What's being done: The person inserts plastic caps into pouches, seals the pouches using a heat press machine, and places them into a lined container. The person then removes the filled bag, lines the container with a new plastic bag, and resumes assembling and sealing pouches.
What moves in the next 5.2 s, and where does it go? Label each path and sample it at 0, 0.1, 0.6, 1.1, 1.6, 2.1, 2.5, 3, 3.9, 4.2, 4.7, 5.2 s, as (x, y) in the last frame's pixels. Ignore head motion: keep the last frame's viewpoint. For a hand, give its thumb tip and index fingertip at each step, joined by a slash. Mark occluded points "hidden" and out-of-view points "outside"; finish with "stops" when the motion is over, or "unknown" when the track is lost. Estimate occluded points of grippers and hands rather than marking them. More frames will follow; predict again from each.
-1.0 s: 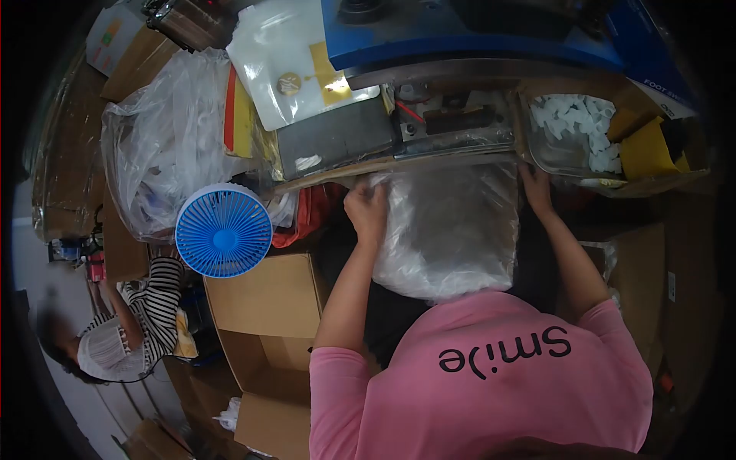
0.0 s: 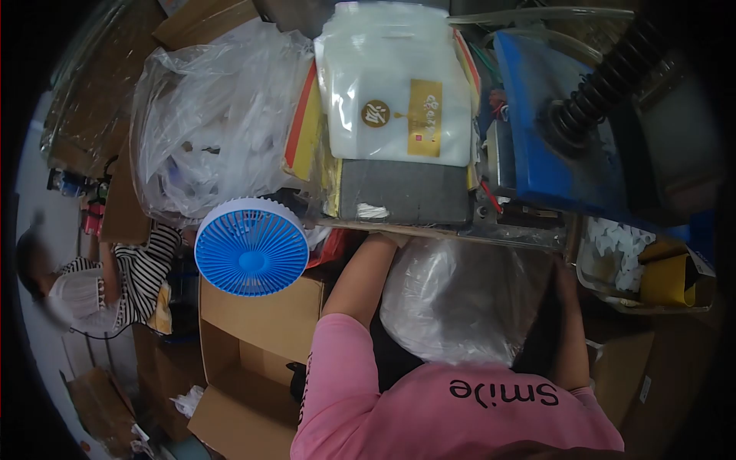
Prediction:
clear plastic liner bag: (462, 299) (462, 299) (466, 299) (462, 300) (462, 297) (468, 301) (477, 306) (465, 297) (464, 293) (467, 301) stops
translucent pouch with gold label: (397, 92) (397, 92) (397, 92) (397, 92) (397, 92) (397, 92) (397, 92) (397, 92) (397, 92) (403, 88) (396, 114) (409, 159)
left hand: (422, 179)/(422, 172) (418, 180)/(418, 173) (429, 180)/(430, 173) (425, 181)/(426, 175) (402, 199)/(403, 194) (435, 253)/(419, 235) (436, 252)/(421, 237) (434, 271)/(411, 244) (394, 253)/(386, 228) (388, 46)/(376, 21) (395, 93)/(383, 62) (423, 247)/(428, 213)
right hand: (558, 256)/(556, 252) (558, 255)/(550, 252) (553, 256)/(551, 252) (553, 257)/(548, 255) (542, 298)/(544, 288) (475, 282)/(480, 269) (510, 264)/(500, 251) (443, 333)/(445, 324) (464, 282)/(463, 274) (471, 316)/(468, 305) (477, 345)/(470, 331) (617, 264)/(624, 243)

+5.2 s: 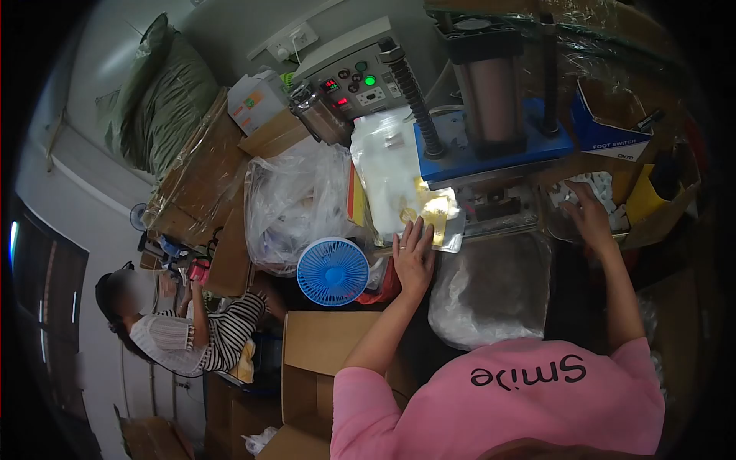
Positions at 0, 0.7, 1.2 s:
translucent pouch with gold label: (414, 201) (481, 271) (499, 278)
small white plastic cap: hidden (563, 200) (515, 246)
left hand: (434, 248)/(428, 225) (471, 262)/(472, 263) (496, 273)/(494, 276)
right hand: (569, 205)/(567, 189) (566, 213)/(565, 198) (516, 248)/(508, 236)

